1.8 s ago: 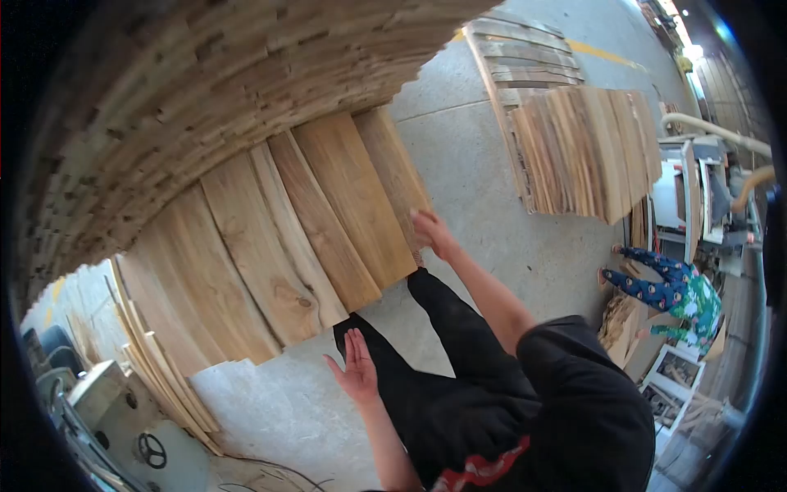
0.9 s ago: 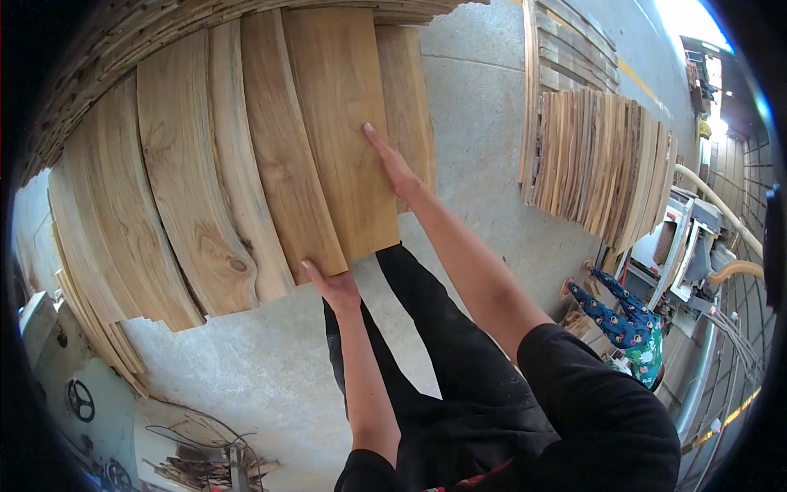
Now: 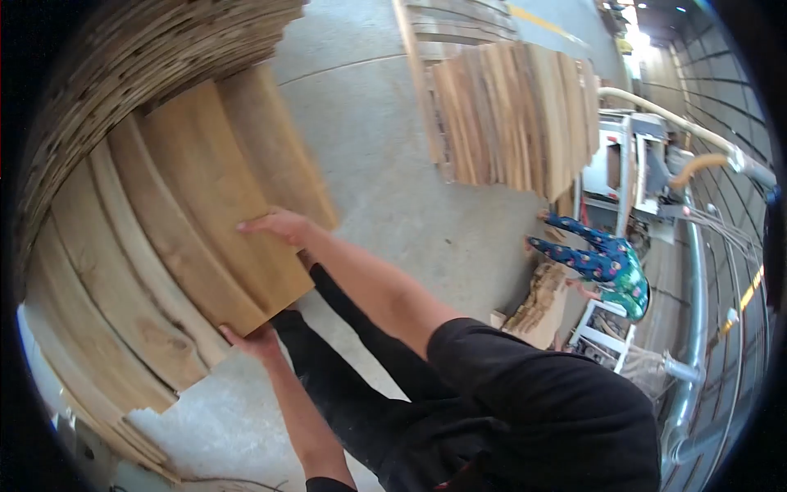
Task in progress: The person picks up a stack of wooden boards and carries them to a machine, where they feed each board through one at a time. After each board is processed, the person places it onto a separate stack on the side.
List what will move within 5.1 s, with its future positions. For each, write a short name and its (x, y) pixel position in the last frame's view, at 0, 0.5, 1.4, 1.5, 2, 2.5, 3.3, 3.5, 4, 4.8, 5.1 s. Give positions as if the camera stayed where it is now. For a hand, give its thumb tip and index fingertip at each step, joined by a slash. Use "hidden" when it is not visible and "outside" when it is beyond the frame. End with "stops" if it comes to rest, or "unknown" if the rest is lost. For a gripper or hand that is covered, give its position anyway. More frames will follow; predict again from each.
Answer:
stack of wooden boards: (184, 234) (203, 230) (211, 259) (211, 259) (217, 265) (200, 287) (176, 309) (181, 306) (184, 281) (209, 266) (222, 287)
left hand: (221, 327)/(224, 307) (229, 333)/(232, 315) (245, 354)/(250, 337) (242, 356)/(249, 336) (250, 361)/(255, 341) (229, 416)/(231, 368) (199, 390)/(211, 373) (208, 391)/(220, 375) (228, 391)/(236, 365) (230, 371)/(242, 343) (232, 380)/(246, 355)
right hand: (238, 228)/(236, 224) (249, 240)/(249, 229) (272, 262)/(272, 260) (266, 255)/(272, 251) (297, 255)/(297, 261) (251, 278)/(257, 282) (153, 210)/(158, 155) (174, 208)/(173, 156) (146, 182)/(172, 166) (178, 190)/(194, 187) (211, 170)/(228, 176)

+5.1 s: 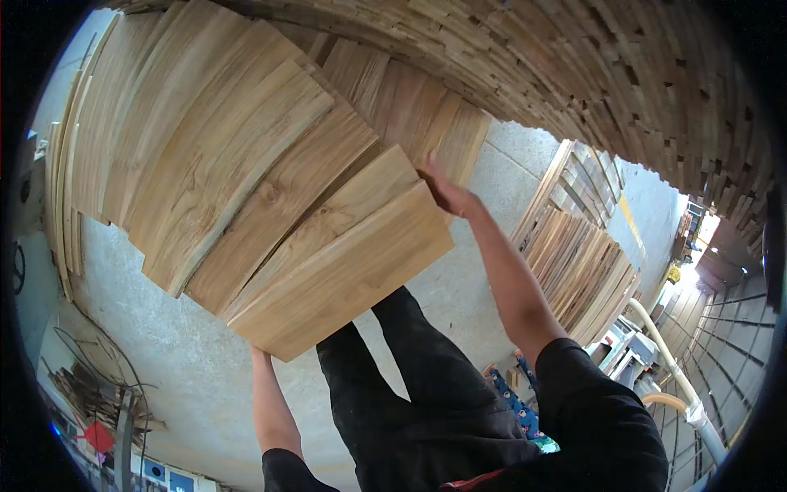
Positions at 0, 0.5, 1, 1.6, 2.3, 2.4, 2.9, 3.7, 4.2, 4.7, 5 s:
stack of wooden boards: (326, 240) (321, 243) (332, 281) (346, 303) (383, 339) (389, 343) (411, 362) (398, 415) (378, 454) (317, 486) outside
knotted wooden board with wavy edge: hidden hidden hidden hidden (395, 379) (402, 385) (420, 404) (417, 455) (395, 490) outside outside
left hand: (239, 304)/(265, 293) (235, 305)/(260, 294) (233, 335)/(258, 322) (240, 349)/(262, 338) (286, 368)/(308, 361) (297, 370)/(318, 363) (325, 388)/(345, 380) (324, 460)/(340, 446) outside/(322, 477) outside outside
right hand: (416, 163)/(406, 170) (406, 170)/(401, 176) (444, 242)/(432, 240) (464, 266)/(453, 259) (467, 311)/(461, 293) (471, 318)/(464, 301) unknown

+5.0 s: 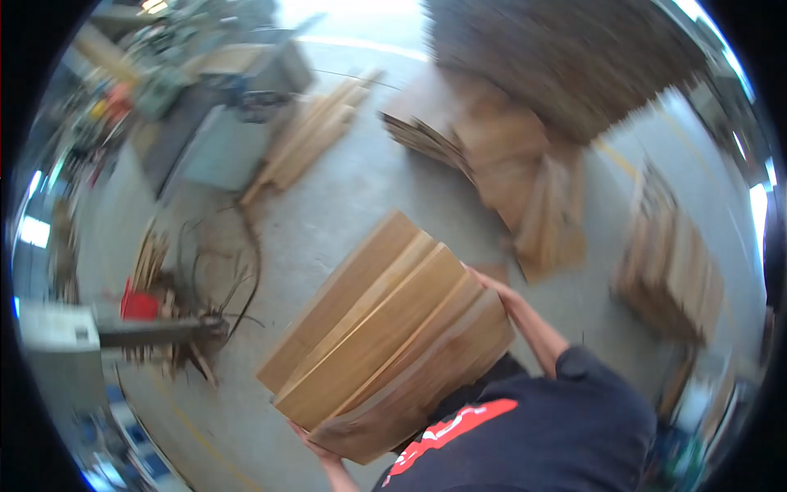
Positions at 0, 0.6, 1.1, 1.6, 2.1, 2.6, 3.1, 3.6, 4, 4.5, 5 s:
stack of wooden boards: (384, 335) (311, 185) (318, 97) (318, 66) (275, 63) (256, 73) (251, 71) (239, 65) stops
knotted wooden board with wavy edge: (416, 381) (261, 163) (256, 53) (268, 19) (235, 22) (218, 31) (209, 48) (203, 45) (186, 60) (145, 114) (164, 105)
left hand: (287, 423)/(296, 397) (222, 269)/(250, 250) (218, 101)/(239, 98) (253, 33)/(266, 40) (221, 36)/(231, 39) (202, 55)/(205, 58) (197, 76)/(186, 87) (216, 109)/(216, 117) (207, 104)/(202, 110) (202, 126)/(174, 138) (206, 141)/(178, 138)
right hand: (461, 262)/(444, 261) outside/(283, 10) (371, 51)/(358, 63) (383, 28)/(369, 37) (327, 29)/(314, 39) (290, 25)/(287, 44) (268, 33)/(278, 47) (215, 73)/(230, 43) (205, 74)/(216, 49) (193, 104)/(192, 121) (199, 125)/(200, 113)

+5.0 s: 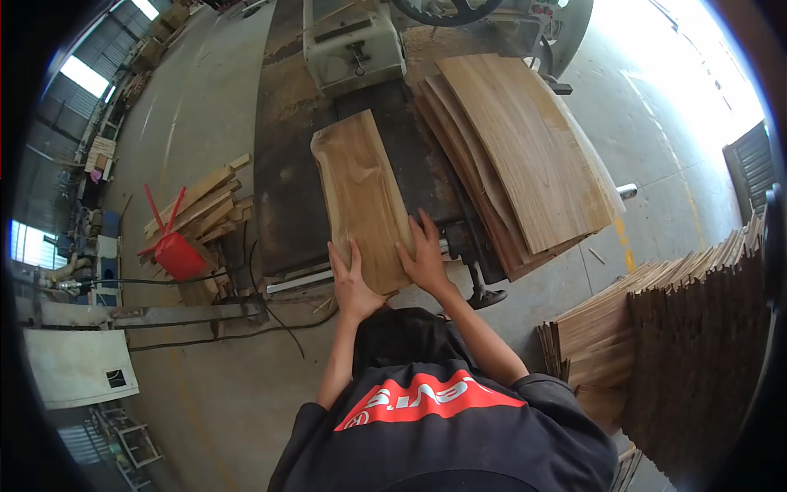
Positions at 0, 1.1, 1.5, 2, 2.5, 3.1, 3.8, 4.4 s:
knotted wooden board with wavy edge: (365, 199) (337, 106) (335, 93) (341, 92) (346, 95) (323, 90) hidden hidden
brown wooden board: (523, 148) (523, 148) (523, 148) (523, 148) (507, 134) (408, 138) (358, 180) (354, 166)
left hand: (396, 291)/(351, 236) (379, 219)/(337, 167) (373, 198)/(334, 149) (368, 168)/(331, 125) (361, 139)/(330, 111) (398, 284)/(358, 203) (392, 267)/(335, 221) (390, 258)/(340, 214)
right hand: (400, 243)/(414, 214) (374, 180)/(386, 155) (370, 156)/(380, 135) (371, 135)/(382, 111) (494, 178)/(541, 128) (419, 129)/(396, 136) (403, 206)/(414, 183) (390, 221)/(403, 190)

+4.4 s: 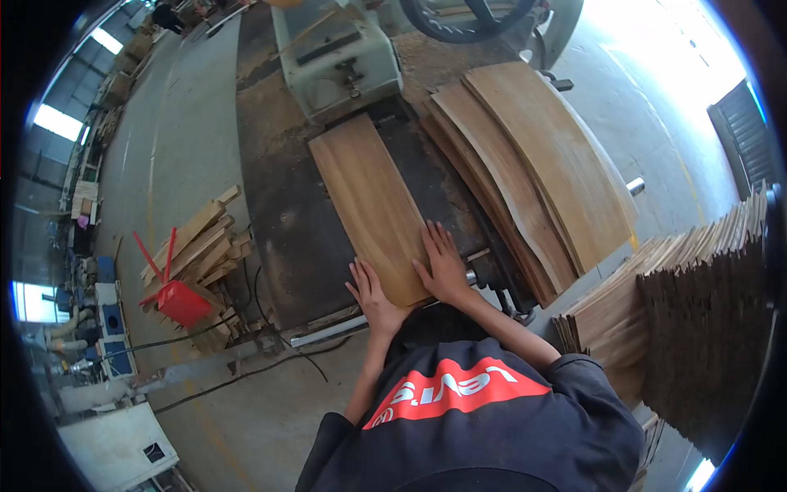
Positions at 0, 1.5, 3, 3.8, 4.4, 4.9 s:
brown wooden board: (373, 209) (350, 159) (351, 151) (351, 151) hidden hidden
wide golden wooden board: (553, 160) (553, 160) (550, 151) (535, 176) (381, 259) (362, 228)
left hand: (421, 298)/(362, 260) (396, 233)/(339, 194) (373, 195)/(328, 178) (444, 292)/(396, 233) (414, 351)/(352, 298) (399, 317)/(349, 268)
right hand: (417, 261)/(427, 226) (383, 186)/(395, 161) (535, 176)/(578, 129) (524, 153)/(518, 150) (424, 234)/(406, 241) (407, 267)/(414, 236)

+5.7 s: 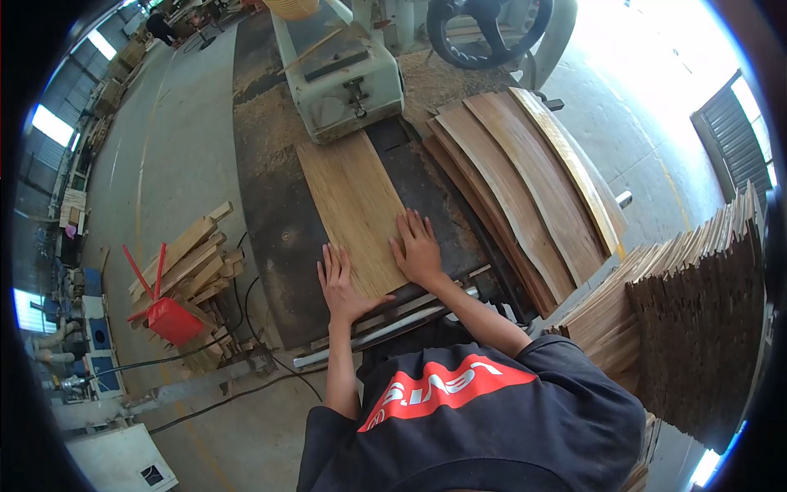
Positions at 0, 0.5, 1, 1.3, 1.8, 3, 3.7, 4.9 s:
wide golden wooden board: (357, 212) (345, 178) (347, 158) (347, 158) (347, 158) hidden hidden hidden
narrow pale wooden board: (569, 166) (569, 166) (569, 166) (565, 153) (546, 189) (382, 253) (380, 222) (365, 171)
right hand: (393, 239)/(402, 213) (375, 194)/(383, 170) (513, 160)/(529, 141) (567, 182)/(585, 169) (554, 206)/(554, 198) (418, 296)/(424, 269) (415, 269)/(417, 244) (385, 184)/(388, 164)

